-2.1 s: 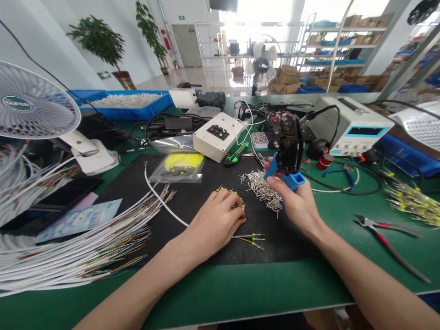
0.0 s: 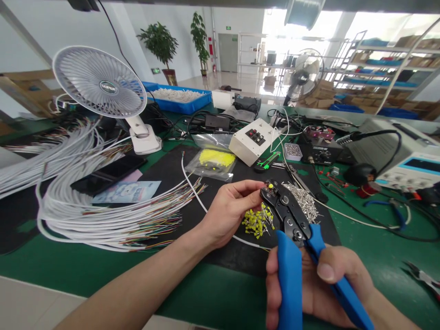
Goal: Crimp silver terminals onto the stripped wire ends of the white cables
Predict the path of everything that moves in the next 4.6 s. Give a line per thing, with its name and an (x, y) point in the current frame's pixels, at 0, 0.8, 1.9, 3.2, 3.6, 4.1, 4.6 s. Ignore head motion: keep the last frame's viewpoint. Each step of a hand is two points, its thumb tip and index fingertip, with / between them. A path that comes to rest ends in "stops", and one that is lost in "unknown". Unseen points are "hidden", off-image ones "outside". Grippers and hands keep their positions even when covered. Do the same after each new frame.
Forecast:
blue-handled crimping tool: (298, 240) (298, 245) (300, 250) (295, 215) stops
yellow-collared silver terminal: (270, 186) (271, 189) (268, 195) hidden hidden hidden hidden
left hand: (266, 194)/(267, 189) (267, 195)/(266, 190) (268, 201)/(267, 193) (263, 198)/(267, 202) stops
right hand: (325, 277)/(269, 271) (322, 284)/(276, 285) (322, 295)/(283, 293) (319, 227)/(306, 200) stops

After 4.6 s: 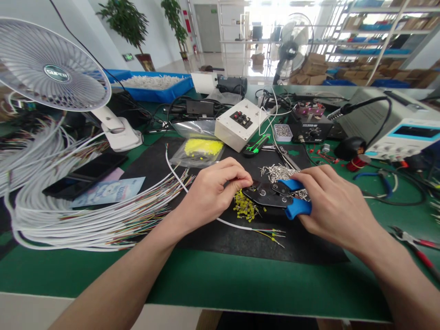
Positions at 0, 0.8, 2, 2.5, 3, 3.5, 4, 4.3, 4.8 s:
blue-handled crimping tool: (283, 197) (313, 165) (308, 172) (301, 173) (286, 182) (274, 189) (276, 190) stops
white multi-core cable: (190, 196) (199, 205) (201, 207) (198, 203) (176, 194) (176, 195) (179, 193) stops
yellow-collared silver terminal: hidden (296, 124) (301, 124) (292, 128) (268, 145) (246, 159) hidden hidden hidden
left hand: (249, 180)/(251, 186) (269, 235)/(262, 225) (269, 194)/(273, 193) (258, 185)/(267, 177) (237, 170)/(240, 160) (236, 170)/(240, 162) (242, 172)/(246, 167) (245, 176)/(249, 170) (245, 177)/(249, 171)
right hand: (306, 202)/(294, 178) (299, 178)/(308, 174) (277, 200)/(280, 199) (278, 192)/(277, 193) unknown

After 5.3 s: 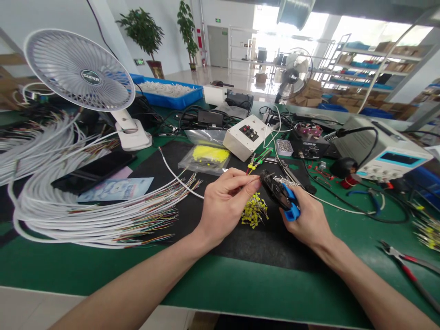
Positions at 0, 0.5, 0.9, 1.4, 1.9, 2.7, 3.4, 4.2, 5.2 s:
blue-handled crimping tool: (285, 198) (285, 197) (286, 198) (287, 195) (291, 192) (324, 175) (335, 174) (306, 184) (287, 222)
white multi-core cable: (200, 196) (199, 199) (199, 195) (199, 191) (200, 192) (207, 206) stops
yellow-collared silver terminal: hidden hidden hidden hidden hidden hidden (273, 223) (281, 201) (259, 170)
left hand: (259, 184)/(263, 180) (260, 186)/(264, 181) (259, 190)/(262, 181) (259, 187)/(262, 179) (261, 187)/(264, 182) (266, 225)/(263, 220) (270, 221)/(269, 222) (277, 202)/(277, 201) (256, 176)/(257, 174)
right hand: (287, 210)/(283, 195) (286, 206)/(284, 194) (289, 209)/(287, 202) (290, 208)/(287, 176) (289, 203)/(290, 175) (305, 185)/(304, 172) (317, 180)/(311, 166) (286, 205)/(280, 204) (292, 249)/(258, 231)

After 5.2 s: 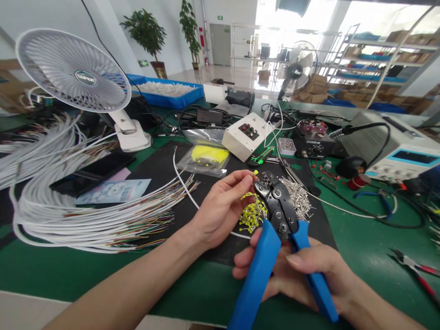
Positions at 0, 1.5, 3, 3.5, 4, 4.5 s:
blue-handled crimping tool: (285, 234) (281, 231) (292, 231) (295, 207) (289, 208) (288, 206)
yellow-collared silver terminal: (256, 172) (261, 180) (260, 185) hidden hidden hidden
left hand: (253, 180)/(254, 177) (256, 186)/(259, 185) (259, 186)/(260, 178) (257, 181)/(261, 180) (260, 188)/(262, 189) (256, 193)/(259, 194)
right hand: (291, 265)/(252, 242) (299, 260)/(255, 244) (288, 253)/(275, 244) (318, 220)/(304, 191) (312, 217)/(300, 191) (308, 216)/(307, 211)

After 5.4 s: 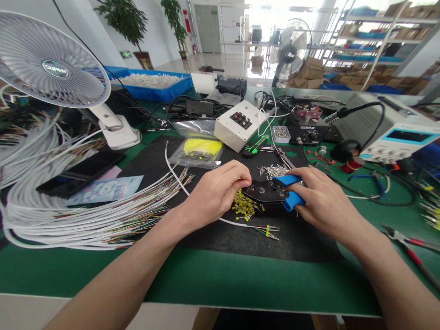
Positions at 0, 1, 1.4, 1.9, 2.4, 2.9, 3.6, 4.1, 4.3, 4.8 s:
blue-handled crimping tool: (278, 192) (281, 192) (281, 194) (281, 195) (281, 192) (280, 193) (280, 193) (280, 193) (280, 193) (297, 177)
left hand: (246, 182)/(249, 187) (247, 179)/(251, 184) (246, 182)/(251, 187) (247, 182)/(249, 188) (248, 182)/(254, 184) (241, 183)/(252, 185) (247, 182)/(253, 184) (245, 181)/(253, 185) (244, 181)/(252, 185) (263, 203)/(262, 200)
right hand: (297, 198)/(290, 193) (303, 196)/(296, 189) (300, 201)/(292, 194) (302, 203)/(293, 197) (299, 200)/(294, 192) (297, 202)/(294, 198) (298, 201)/(293, 195) (297, 203)/(294, 200) (297, 202)/(294, 201) (301, 193)/(302, 194)

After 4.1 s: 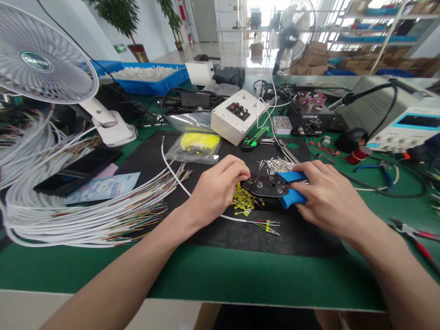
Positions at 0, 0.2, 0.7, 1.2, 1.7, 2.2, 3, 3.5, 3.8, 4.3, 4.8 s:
blue-handled crimping tool: (279, 187) (280, 187) (297, 170) (321, 156) (285, 171) (274, 180) (272, 183) (274, 185) (277, 184) (279, 184) (281, 183)
white multi-core cable: (190, 194) (190, 194) (190, 194) (201, 192) (169, 188) (157, 191) (158, 191) (162, 189) (169, 190) (167, 190) (157, 196)
yellow-collared silver terminal: hidden hidden hidden (303, 110) (262, 139) (248, 151) (242, 154) hidden hidden hidden hidden
left hand: (241, 175)/(249, 179) (240, 175)/(249, 179) (260, 198)/(259, 195) (266, 210)/(269, 211) (233, 157)/(237, 153) (231, 164)/(236, 157) (232, 166)/(235, 159) (236, 167)/(240, 161) (240, 169)/(243, 163) (240, 173)/(244, 166) (241, 176)/(245, 169)
right hand: (298, 197)/(295, 194) (298, 197)/(295, 195) (302, 186)/(303, 188) (301, 171)/(306, 190) (277, 192)/(279, 206) (264, 203)/(269, 216) (262, 205)/(269, 215) (280, 201)/(281, 167) (285, 200)/(278, 168) (285, 197)/(280, 168) (284, 196)/(279, 175)

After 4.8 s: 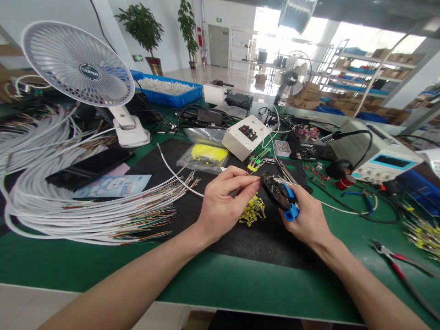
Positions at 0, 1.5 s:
right hand: (286, 210)/(283, 191) (297, 198)/(294, 184)

